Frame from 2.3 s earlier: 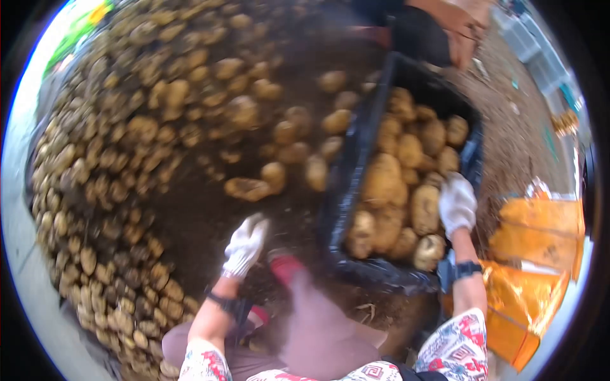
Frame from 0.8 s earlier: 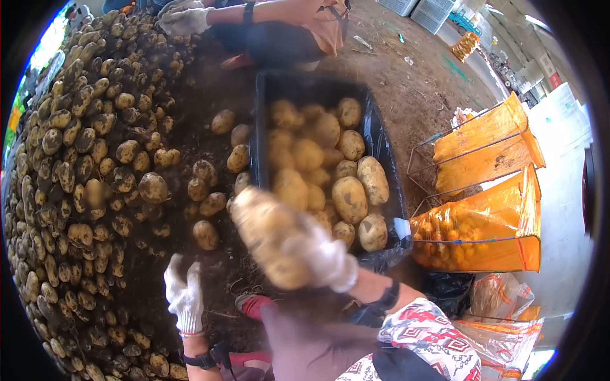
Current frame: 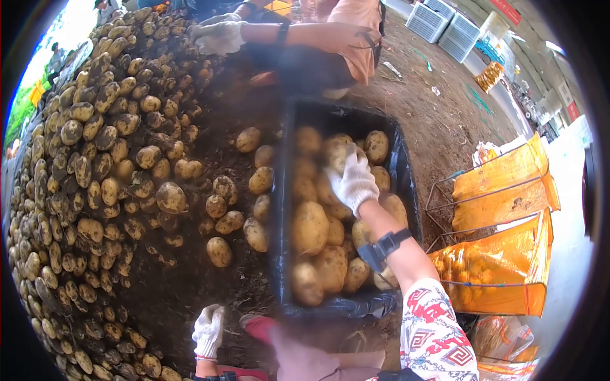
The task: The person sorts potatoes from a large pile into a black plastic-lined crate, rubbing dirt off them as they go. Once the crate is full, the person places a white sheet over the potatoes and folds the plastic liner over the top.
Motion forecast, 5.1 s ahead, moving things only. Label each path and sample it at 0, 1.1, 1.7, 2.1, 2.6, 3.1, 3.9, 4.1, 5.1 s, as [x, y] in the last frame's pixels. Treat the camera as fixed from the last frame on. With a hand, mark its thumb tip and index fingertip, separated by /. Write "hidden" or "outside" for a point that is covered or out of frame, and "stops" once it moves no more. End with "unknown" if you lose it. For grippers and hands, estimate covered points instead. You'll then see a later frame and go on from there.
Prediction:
plump oval potato: [219, 251] [218, 270] [332, 181] [305, 146] stops
oblong yellow potato: [255, 234] [255, 234] [255, 234] [255, 234] [253, 231] [231, 250] [242, 310] [289, 297] [363, 192]
left hand: [220, 310]/[217, 307] [206, 267]/[202, 257] [259, 307]/[255, 288] [253, 305]/[252, 291] [256, 254]/[255, 233] [208, 249]/[221, 240] [261, 326]/[211, 291] [278, 315]/[259, 278] [234, 328]/[233, 317]
right hand: [333, 164]/[354, 145] [291, 193]/[294, 168] [323, 200]/[342, 160] [310, 170]/[317, 138] [360, 286]/[363, 267] [359, 289]/[358, 275] [264, 291]/[254, 284] [297, 323]/[297, 275] [390, 236]/[396, 206]

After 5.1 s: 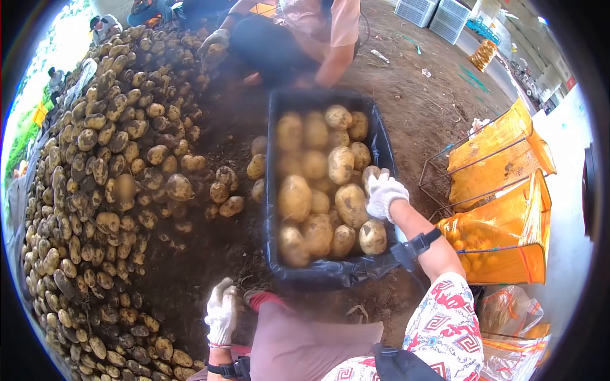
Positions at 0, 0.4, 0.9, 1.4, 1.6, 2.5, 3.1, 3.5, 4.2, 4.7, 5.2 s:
oblong yellow potato: [340, 164] [338, 160] [277, 270] [279, 273] [280, 273] [377, 176] hidden hidden [374, 189] stops
long pale blemished potato: [373, 181] [373, 181] [375, 187] [380, 181] [372, 163] [339, 162] [335, 163] [336, 163] [216, 281] [181, 380] [179, 364]
left hand: [230, 290]/[231, 281] [250, 271]/[250, 254] [251, 249]/[281, 239] [253, 257]/[281, 244] [252, 258]/[279, 244] [243, 263]/[254, 248] [209, 281]/[227, 272] [213, 283]/[230, 273] [241, 324]/[184, 289] outside/[156, 367] [198, 375]/[160, 349]
right hand: [369, 202]/[374, 174] [326, 176]/[338, 149] [357, 178]/[375, 164] [375, 179]/[389, 155] [380, 152]/[387, 133] [365, 184]/[383, 161] [333, 186]/[333, 158] [334, 169]/[354, 148] [241, 260]/[225, 236] [154, 335]/[154, 329] [160, 323]/[161, 320]

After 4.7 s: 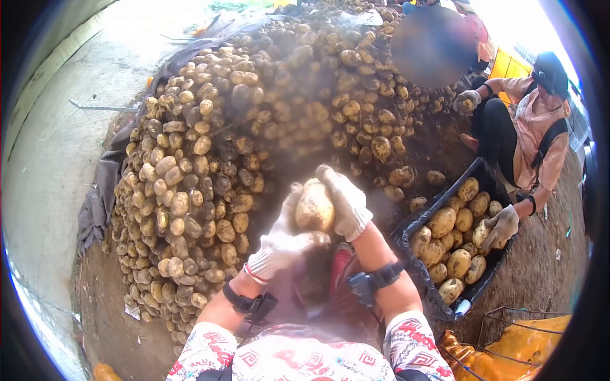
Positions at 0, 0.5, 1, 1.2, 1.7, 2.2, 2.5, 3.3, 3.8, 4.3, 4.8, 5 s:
long pale blemished potato: [315, 207] [318, 202] [318, 202] [323, 201] [350, 203] [330, 211] [172, 258] hidden hidden hidden hidden hidden
left hand: [322, 237]/[302, 186] [318, 221]/[308, 187] [310, 204]/[306, 187] [300, 190]/[314, 187] [338, 215]/[329, 187] [325, 212]/[326, 201] [168, 259]/[180, 240] unknown
right hand: [328, 176]/[322, 176] [334, 178]/[329, 179] [333, 174]/[333, 175] [339, 175]/[337, 177] [355, 191]/[368, 179] [347, 186]/[350, 173] [314, 187]/[303, 195] [302, 208]/[289, 223] [335, 205]/[338, 217] [331, 201]/[323, 208] [317, 212]/[314, 216] [308, 222]/[313, 223]

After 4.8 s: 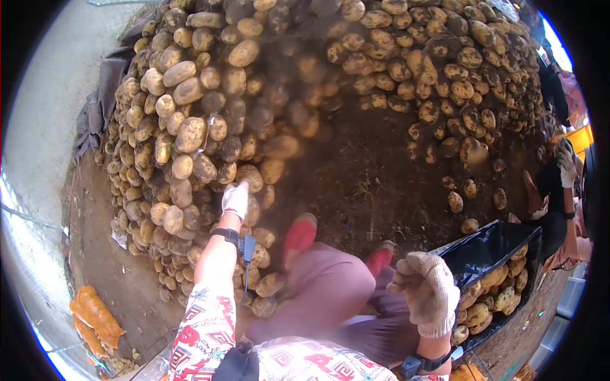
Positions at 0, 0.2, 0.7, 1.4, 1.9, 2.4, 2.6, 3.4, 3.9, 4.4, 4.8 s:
oval dirt-speckled potato: [249, 178] [254, 177] [265, 176] [474, 288] [472, 273] [505, 301] [506, 296] [497, 298] [492, 292] stops
left hand: [249, 180]/[238, 187] [266, 177]/[261, 185] [254, 170]/[264, 177] [485, 277]/[480, 260] [482, 256]/[476, 250] [500, 246]/[487, 252] [455, 206]/[445, 210] [307, 195]/[307, 202] [325, 202]/[321, 208] [309, 204]/[309, 211] [298, 204]/[300, 211]
right hand: [424, 266]/[412, 260] [409, 277]/[409, 273] [443, 262]/[419, 257] [502, 285]/[495, 279] [491, 282]/[490, 269] [512, 312]/[512, 297] [499, 299]/[511, 303] [488, 300]/[498, 309] [480, 302]/[495, 298] [480, 309]/[487, 311] [487, 314]/[490, 311]

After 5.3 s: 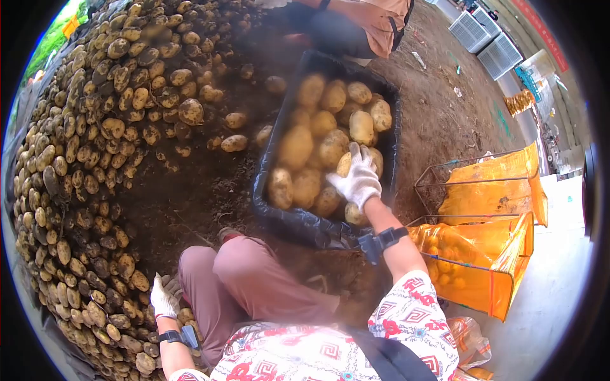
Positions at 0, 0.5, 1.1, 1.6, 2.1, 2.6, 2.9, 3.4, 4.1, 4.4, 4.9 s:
large potato with dark patch: [350, 168] [358, 169] [282, 177] [283, 177] [281, 175] [282, 174] [282, 177] [271, 185] [276, 179] [276, 174] [277, 184]
small brownish potato: [327, 201] [327, 201] [327, 199] [328, 197] [343, 189] [343, 182] [345, 180] hidden hidden hidden hidden
left hand: [154, 274]/[166, 276] [151, 275]/[164, 277] [287, 206]/[274, 153] [292, 208]/[280, 158] [292, 206]/[279, 158] [293, 205]/[279, 157] [293, 210]/[279, 158] [244, 214]/[223, 177] [172, 300]/[179, 303] [176, 294]/[179, 295] [179, 323]/[181, 326]
right hand: [332, 178]/[359, 145] [344, 175]/[369, 145] [294, 169]/[299, 152] [325, 204]/[339, 188] [349, 189]/[352, 178] [338, 189]/[348, 168] [343, 192]/[347, 168] [289, 206]/[297, 176] [253, 194]/[304, 165] [251, 186]/[304, 162] [324, 183]/[340, 172]

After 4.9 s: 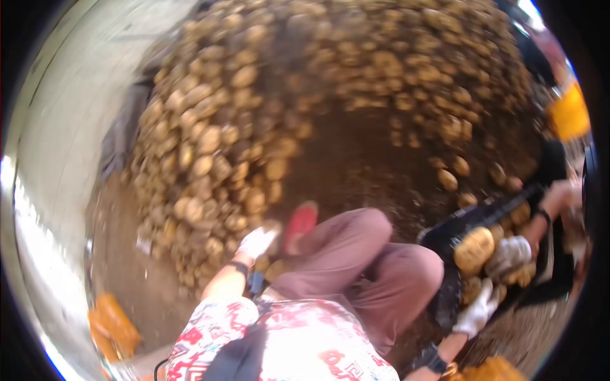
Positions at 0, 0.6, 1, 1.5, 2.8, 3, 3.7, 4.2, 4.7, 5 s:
large potato with dark patch: [474, 250] [474, 250] [474, 250] [474, 250] [474, 250] [474, 250] [474, 248] [477, 243] [479, 242] [463, 266]
medium muddy potato: hidden [232, 216] [253, 207] [440, 210] [502, 326] [487, 331] [486, 284] [485, 281] hidden hidden
left hand: [278, 232]/[269, 233] [237, 227]/[231, 210] [249, 206]/[252, 208] [442, 184]/[442, 192] [484, 305]/[494, 291] [472, 300]/[477, 296] [492, 242]/[489, 223] [485, 273]/[490, 224] [493, 266]/[484, 230] [480, 255]/[479, 250]
right hand: [491, 279]/[496, 282] [474, 286]/[481, 286] [479, 276]/[486, 270] [454, 207]/[466, 191] [506, 318]/[517, 325] [495, 325]/[504, 328] [481, 271]/[499, 278] [484, 272]/[492, 276] [486, 277]/[495, 275] [474, 289]/[478, 274]

